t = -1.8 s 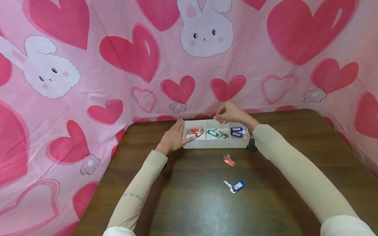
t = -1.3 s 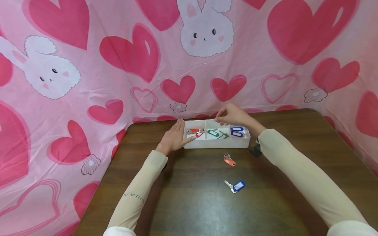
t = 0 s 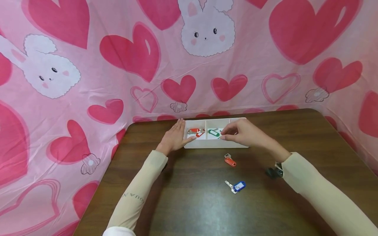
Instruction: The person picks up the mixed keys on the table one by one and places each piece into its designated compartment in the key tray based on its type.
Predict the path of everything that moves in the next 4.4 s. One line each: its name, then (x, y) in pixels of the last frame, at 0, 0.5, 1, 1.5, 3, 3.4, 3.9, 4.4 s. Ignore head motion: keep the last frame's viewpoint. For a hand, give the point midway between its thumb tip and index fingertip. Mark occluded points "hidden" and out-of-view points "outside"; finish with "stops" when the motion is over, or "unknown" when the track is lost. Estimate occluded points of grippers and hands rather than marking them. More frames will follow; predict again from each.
right hand: (222, 138) (226, 147) (228, 160) (231, 168) (234, 192) stops

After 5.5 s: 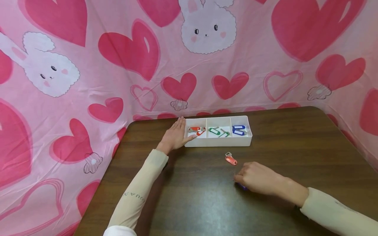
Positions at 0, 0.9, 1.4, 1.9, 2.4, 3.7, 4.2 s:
key with blue tag: (241, 185) (236, 170) (239, 158) (241, 145) (246, 131) (239, 112) (238, 112)
right hand: (240, 185) (239, 170) (241, 157) (244, 141) (249, 125) (241, 103) (239, 104)

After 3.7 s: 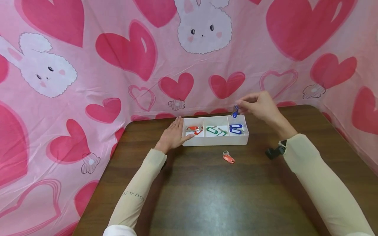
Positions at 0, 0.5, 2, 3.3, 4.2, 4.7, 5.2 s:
key with blue tag: (235, 111) (234, 110) (232, 116) (235, 127) stops
right hand: (238, 102) (235, 103) (234, 111) (233, 113) (228, 114) (227, 118) (224, 126)

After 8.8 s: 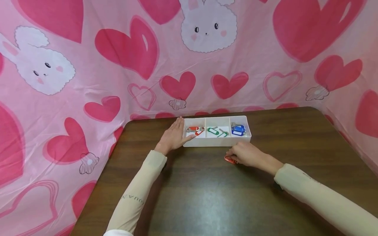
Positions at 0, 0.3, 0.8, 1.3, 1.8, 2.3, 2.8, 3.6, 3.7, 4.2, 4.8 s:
key with orange-red tag: (230, 159) (230, 160) (229, 161) (227, 158) (223, 153) (219, 139) (213, 125) (202, 117) (202, 117) (201, 115) (197, 115)
right hand: (229, 159) (228, 159) (229, 159) (228, 156) (225, 150) (221, 135) (214, 119) (202, 109) (202, 109) (201, 108) (196, 109)

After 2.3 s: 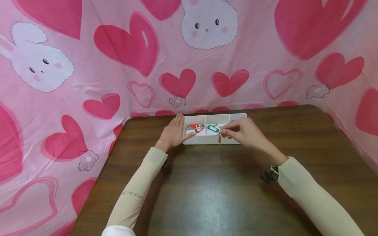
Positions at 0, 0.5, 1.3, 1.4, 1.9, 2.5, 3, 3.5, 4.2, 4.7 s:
key with orange-red tag: (220, 137) (213, 123) (202, 115) (202, 115) (201, 113) (198, 113) (194, 115) (192, 117) (190, 119) (191, 121)
right hand: (222, 133) (214, 117) (202, 107) (202, 107) (201, 106) (196, 107) (194, 109) (191, 111) (190, 114) (191, 115)

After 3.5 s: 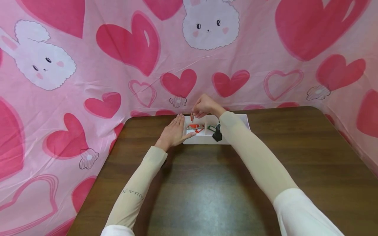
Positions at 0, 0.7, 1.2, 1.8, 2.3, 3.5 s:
key with orange-red tag: (192, 117) (190, 119) (192, 120) (195, 128) stops
left hand: (189, 125) (189, 125) (189, 126) (189, 125) (189, 125) (176, 123)
right hand: (192, 111) (190, 114) (192, 115) (192, 113) (194, 110) (219, 103)

